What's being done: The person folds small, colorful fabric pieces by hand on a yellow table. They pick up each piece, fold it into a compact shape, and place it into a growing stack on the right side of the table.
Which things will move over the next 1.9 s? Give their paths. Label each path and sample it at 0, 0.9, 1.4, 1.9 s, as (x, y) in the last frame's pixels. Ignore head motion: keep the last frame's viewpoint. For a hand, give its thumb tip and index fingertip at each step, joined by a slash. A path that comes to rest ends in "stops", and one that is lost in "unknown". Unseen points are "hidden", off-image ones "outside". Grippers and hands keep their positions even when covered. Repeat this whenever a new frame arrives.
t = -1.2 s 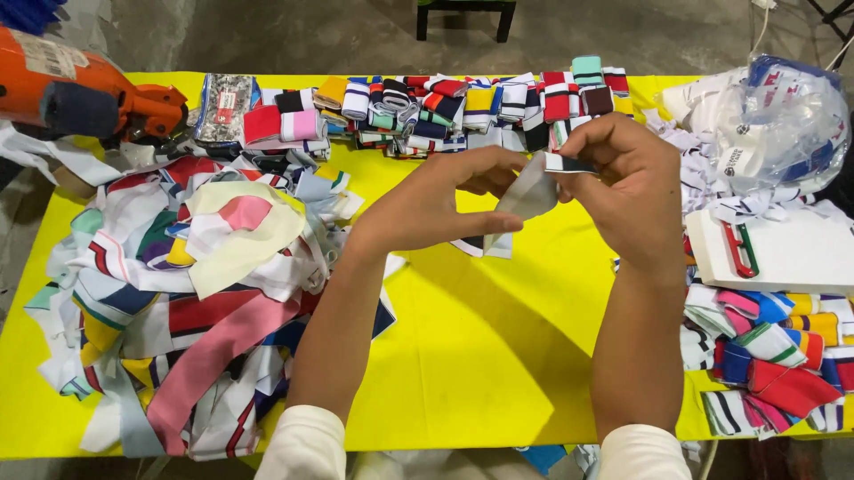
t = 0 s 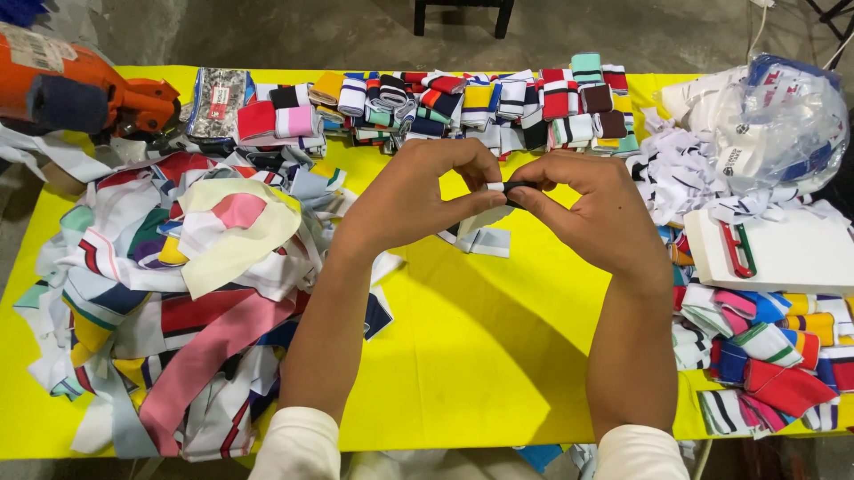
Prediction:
left hand: (499, 205)/(503, 182) (491, 181)/(504, 166) stops
right hand: (518, 190)/(501, 177) (521, 176)/(507, 172) (519, 176)/(507, 169) (518, 175)/(508, 160)

